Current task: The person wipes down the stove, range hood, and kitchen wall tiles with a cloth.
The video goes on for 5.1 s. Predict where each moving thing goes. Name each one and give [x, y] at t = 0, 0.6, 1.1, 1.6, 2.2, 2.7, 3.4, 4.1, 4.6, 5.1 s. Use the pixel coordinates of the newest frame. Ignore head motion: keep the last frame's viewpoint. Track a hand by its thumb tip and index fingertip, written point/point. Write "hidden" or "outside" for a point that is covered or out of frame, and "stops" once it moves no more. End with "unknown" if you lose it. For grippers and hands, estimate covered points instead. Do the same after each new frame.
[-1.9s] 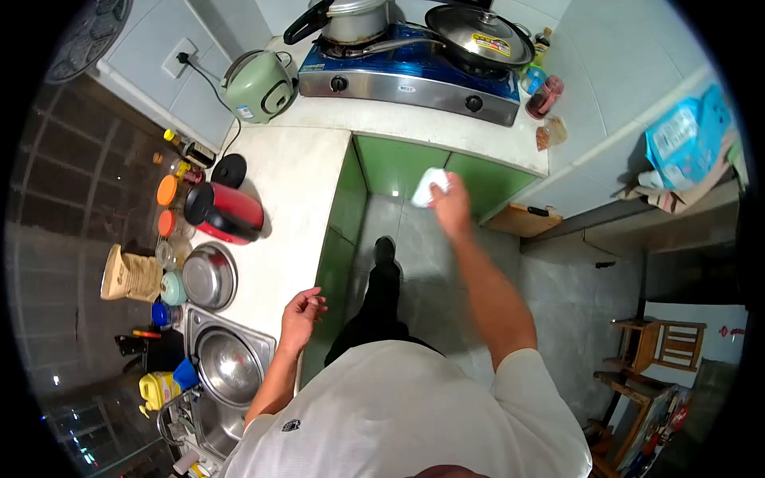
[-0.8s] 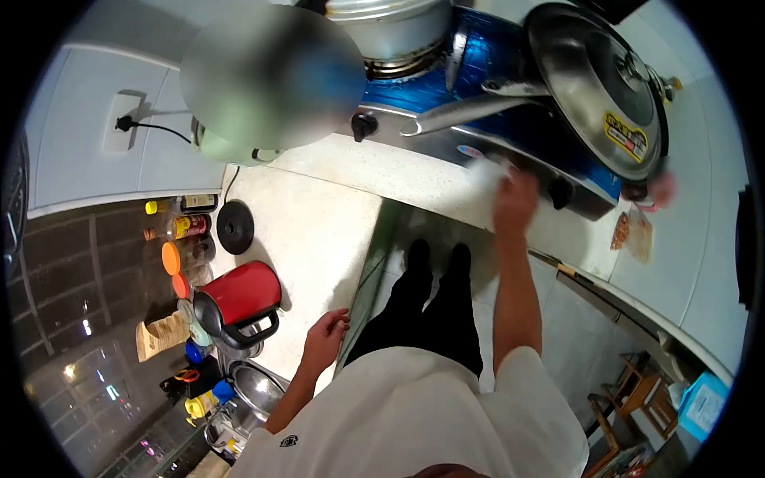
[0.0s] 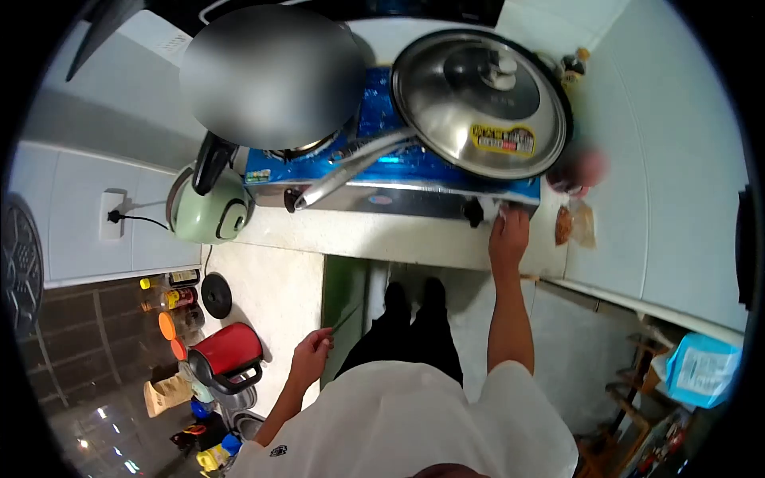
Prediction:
white cleaning wipe: [502, 215] [502, 219] [501, 222] [583, 166] outside outside outside outside outside outside
left hand: [325, 340]/[329, 330] [347, 308]/[352, 296] [352, 291]/[358, 280] [346, 285]/[352, 274] [337, 283]/[339, 271] [301, 279]/[303, 267] [308, 273]/[310, 261] [275, 293]/[277, 281] [295, 275]/[299, 263] [262, 294]/[263, 284]
right hand: [503, 216]/[506, 206] [606, 168]/[610, 157] [513, 225]/[513, 214] [602, 165]/[613, 158] outside outside outside outside outside outside

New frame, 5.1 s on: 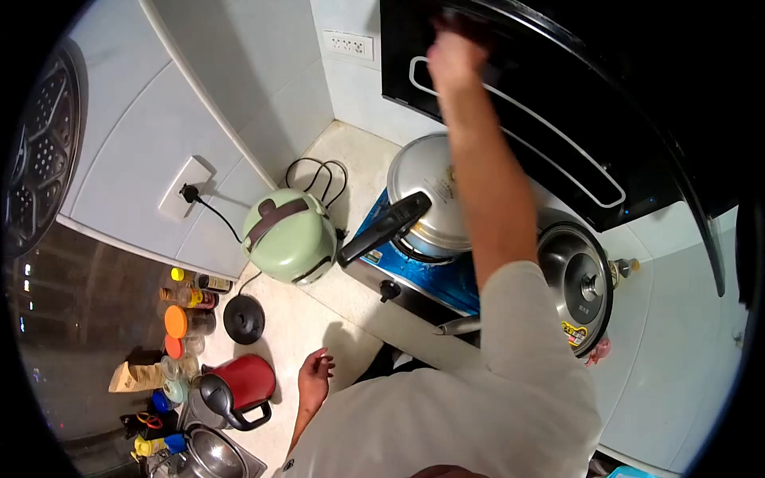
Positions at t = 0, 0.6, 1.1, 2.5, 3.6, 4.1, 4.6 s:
white cleaning wipe: [647, 162] [604, 117] [599, 155] [563, 177] [548, 206] hidden hidden
left hand: [325, 361]/[326, 350] [343, 345]/[348, 335] [366, 349]/[370, 339] [394, 389]/[393, 379] [401, 395]/[398, 386] [404, 383]/[403, 375] [403, 378]/[402, 369]
right hand: [479, 16]/[469, 4] [619, 138]/[617, 125] [581, 156]/[587, 147] [566, 199]/[563, 191] [562, 212]/[559, 207] [623, 241]/[616, 230] [678, 204]/[684, 199]

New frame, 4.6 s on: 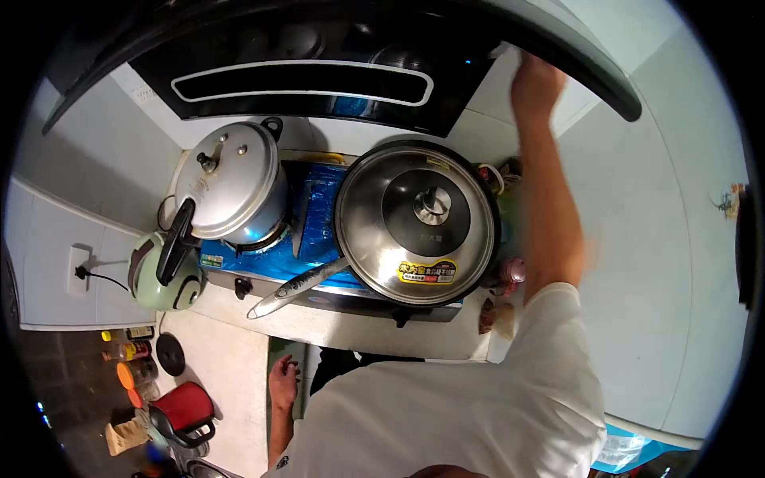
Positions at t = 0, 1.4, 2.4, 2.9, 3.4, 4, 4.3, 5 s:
white cleaning wipe: hidden [527, 32] outside outside [588, 43] [523, 32] [578, 40] [596, 19]
right hand: [517, 45]/[525, 36] [525, 56]/[521, 50] outside [544, 11]/[539, 0] [578, 52]/[585, 33] [515, 41]/[514, 36] [570, 52]/[568, 36] [579, 37]/[580, 19]

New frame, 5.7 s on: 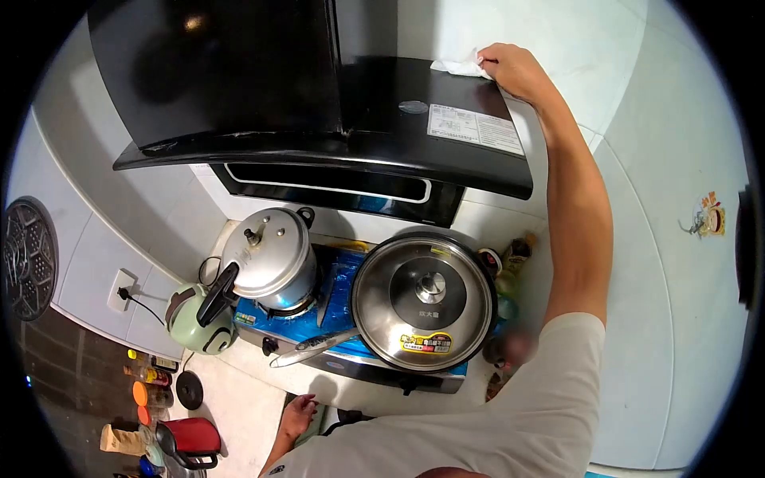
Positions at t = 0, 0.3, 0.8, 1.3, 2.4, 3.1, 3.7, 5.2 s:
white cleaning wipe: [461, 67] [453, 69] [442, 175] [418, 51] hidden hidden [304, 153] hidden
left hand: [312, 404]/[314, 398] [311, 399]/[314, 392] [301, 396]/[304, 388] [299, 400]/[300, 394] [301, 397]/[303, 391] [287, 398]/[290, 391] [284, 402]/[287, 394] [284, 409]/[285, 403]
right hand: [485, 61]/[478, 55] [472, 77]/[486, 78] [485, 164]/[485, 156] [430, 46]/[430, 39] [364, 118]/[381, 123] [412, 152]/[405, 137] [331, 158]/[310, 153] unknown

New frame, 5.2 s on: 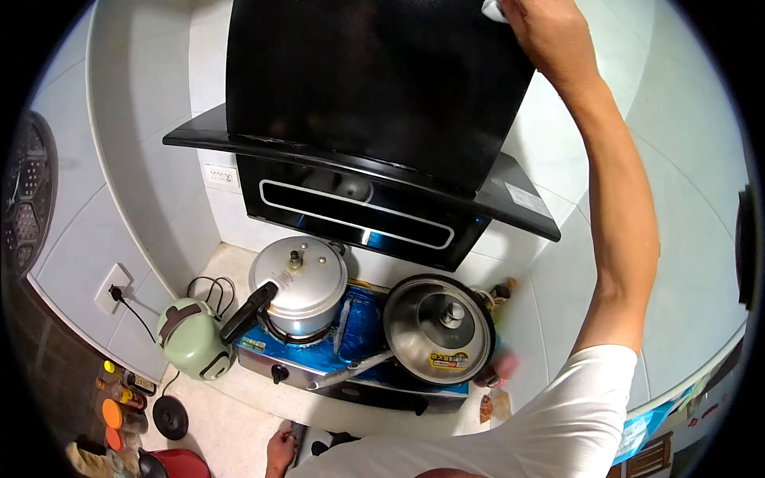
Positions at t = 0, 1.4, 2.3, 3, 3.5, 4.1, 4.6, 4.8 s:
white cleaning wipe: [494, 10] hidden [440, 104] [377, 97] [361, 40] outside [393, 157] [320, 104]
left hand: [292, 439]/[291, 433] [287, 436]/[287, 430] [284, 436]/[283, 430] [285, 435]/[287, 430] [280, 433]/[281, 426] stops
right hand: outside outside [453, 132]/[441, 116] [397, 115]/[383, 110] outside outside [416, 173]/[403, 165] [329, 99]/[318, 92]

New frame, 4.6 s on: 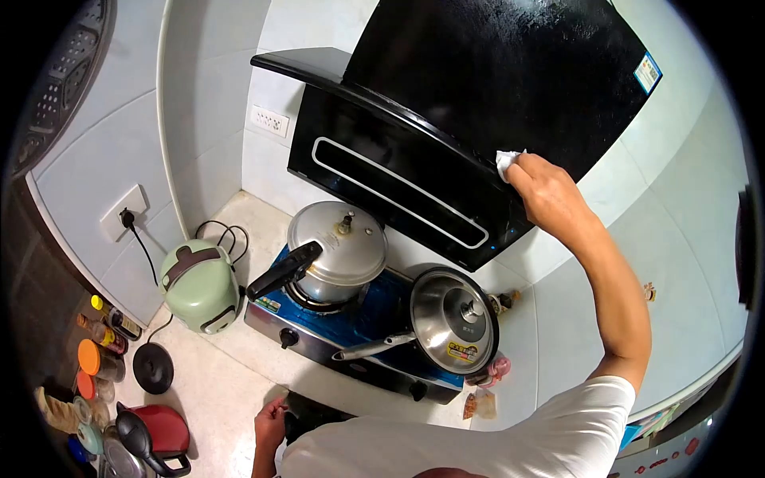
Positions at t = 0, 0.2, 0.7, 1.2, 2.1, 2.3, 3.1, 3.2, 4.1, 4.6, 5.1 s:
white cleaning wipe: [508, 163] [474, 96] [529, 173] [469, 134] [392, 87] [404, 4] hidden hidden hidden [426, 20] [459, 71]
left hand: [280, 408]/[283, 401] [278, 407]/[281, 401] [301, 406]/[304, 398] [324, 396]/[328, 386] [285, 379]/[288, 370] [282, 375]/[282, 366] [270, 364]/[274, 357] [270, 365]/[275, 356] [282, 356]/[290, 346] [286, 347]/[292, 338] [282, 354]/[290, 346]
right hand: [522, 182]/[515, 173] [483, 95]/[478, 85] [541, 192]/[536, 183] [483, 155]/[481, 145] [403, 106]/[406, 101] [422, 23]/[408, 16] outside outside outside [437, 28]/[438, 25] [468, 84]/[466, 78]

